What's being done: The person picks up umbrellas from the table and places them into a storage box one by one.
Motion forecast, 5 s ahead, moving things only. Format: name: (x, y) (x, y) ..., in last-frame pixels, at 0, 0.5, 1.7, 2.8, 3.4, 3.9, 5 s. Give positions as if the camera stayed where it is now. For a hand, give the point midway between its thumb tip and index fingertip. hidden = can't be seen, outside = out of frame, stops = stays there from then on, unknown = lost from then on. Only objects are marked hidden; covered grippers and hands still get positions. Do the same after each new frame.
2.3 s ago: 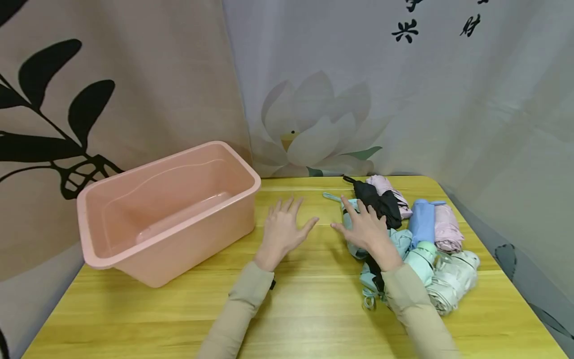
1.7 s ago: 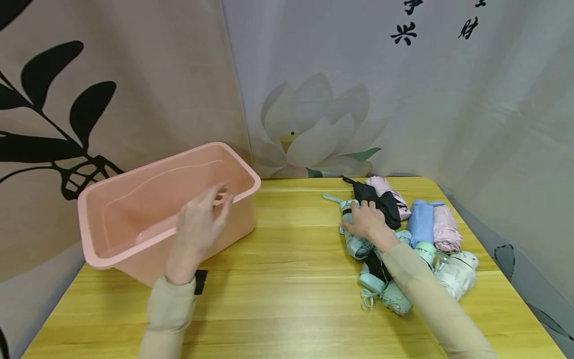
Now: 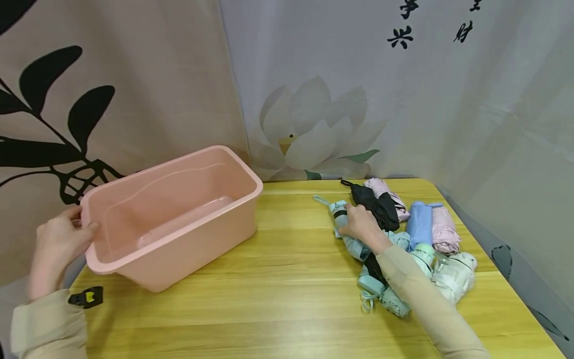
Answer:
pink plastic storage box: (171, 217) (186, 217) (256, 229) (290, 240) stops
light blue folded umbrella with black strap: (350, 233) (352, 225) (370, 194) (375, 166) (346, 153) (308, 159) (268, 179)
left hand: (84, 216) (101, 212) (177, 202) (210, 204) stops
right hand: (337, 217) (341, 207) (363, 182) (367, 156) (335, 147) (302, 156) (257, 183)

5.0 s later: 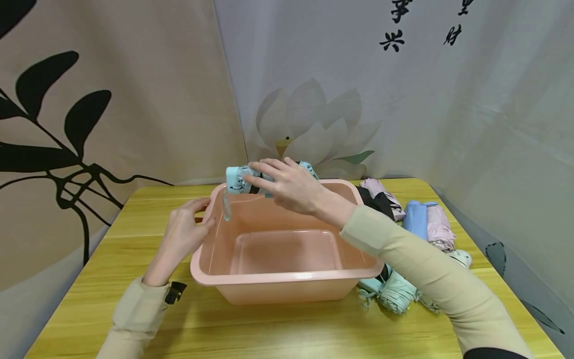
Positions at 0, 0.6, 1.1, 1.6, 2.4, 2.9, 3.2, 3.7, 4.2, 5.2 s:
pink plastic storage box: (287, 242) (287, 242) (287, 244) (288, 245) (288, 251) (287, 269) stops
light blue folded umbrella with black strap: (265, 179) (264, 200) (267, 210) (268, 213) (268, 223) (275, 247) stops
right hand: (254, 184) (248, 205) (249, 215) (248, 221) (248, 226) (245, 223) (244, 213) (258, 188) (294, 169) (352, 182)

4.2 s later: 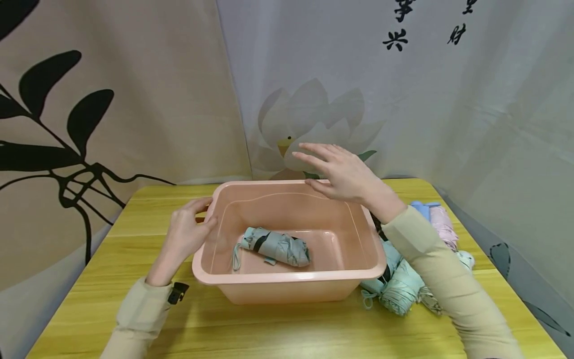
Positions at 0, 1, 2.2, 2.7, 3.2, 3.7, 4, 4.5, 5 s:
black folded umbrella: (378, 224) (378, 224) (366, 196) (366, 195) (365, 192) (363, 190) (370, 188) (373, 180) (376, 169)
right hand: (296, 169) (354, 183) (359, 204) (353, 204) unknown

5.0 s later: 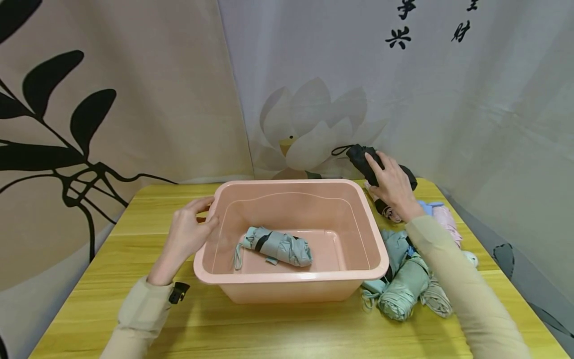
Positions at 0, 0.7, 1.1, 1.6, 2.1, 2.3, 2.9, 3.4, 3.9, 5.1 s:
black folded umbrella: (378, 169) (365, 159) (346, 158) (317, 165) (295, 182) (292, 184) (267, 199) (269, 207) (272, 206) (273, 213)
right hand: (362, 170) (351, 163) (330, 167) (305, 174) (285, 192) (281, 194) (249, 214) (256, 220) (255, 218) (261, 224)

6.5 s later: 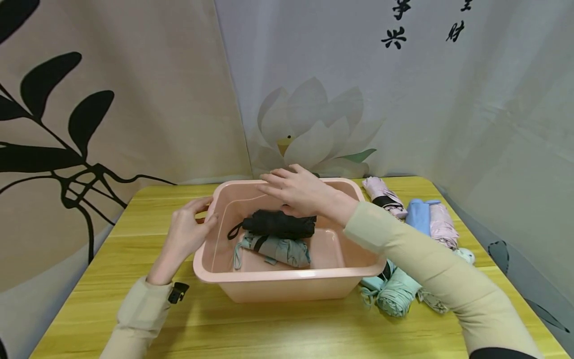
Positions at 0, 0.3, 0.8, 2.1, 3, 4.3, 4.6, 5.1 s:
right hand: (264, 198) (269, 182) (293, 175) (362, 169) (369, 186) (369, 195) stops

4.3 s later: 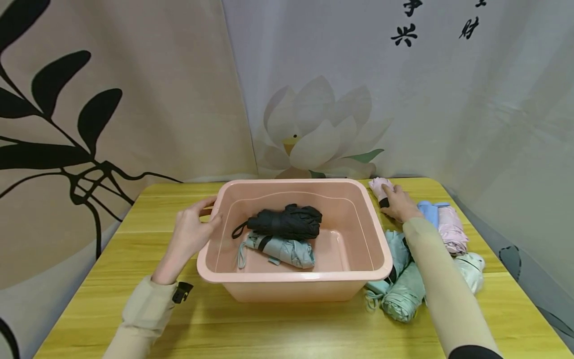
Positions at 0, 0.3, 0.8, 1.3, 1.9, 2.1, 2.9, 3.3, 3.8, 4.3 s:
pale pink folded umbrella with black strap: (387, 197) (386, 198) (386, 196) (386, 196) (390, 183) (389, 178) (384, 163) (374, 154) (357, 150) (337, 151)
right hand: (376, 196) (377, 196) (377, 195) (378, 194) (380, 184) (380, 179) (375, 166) (366, 161) (348, 158) (328, 158)

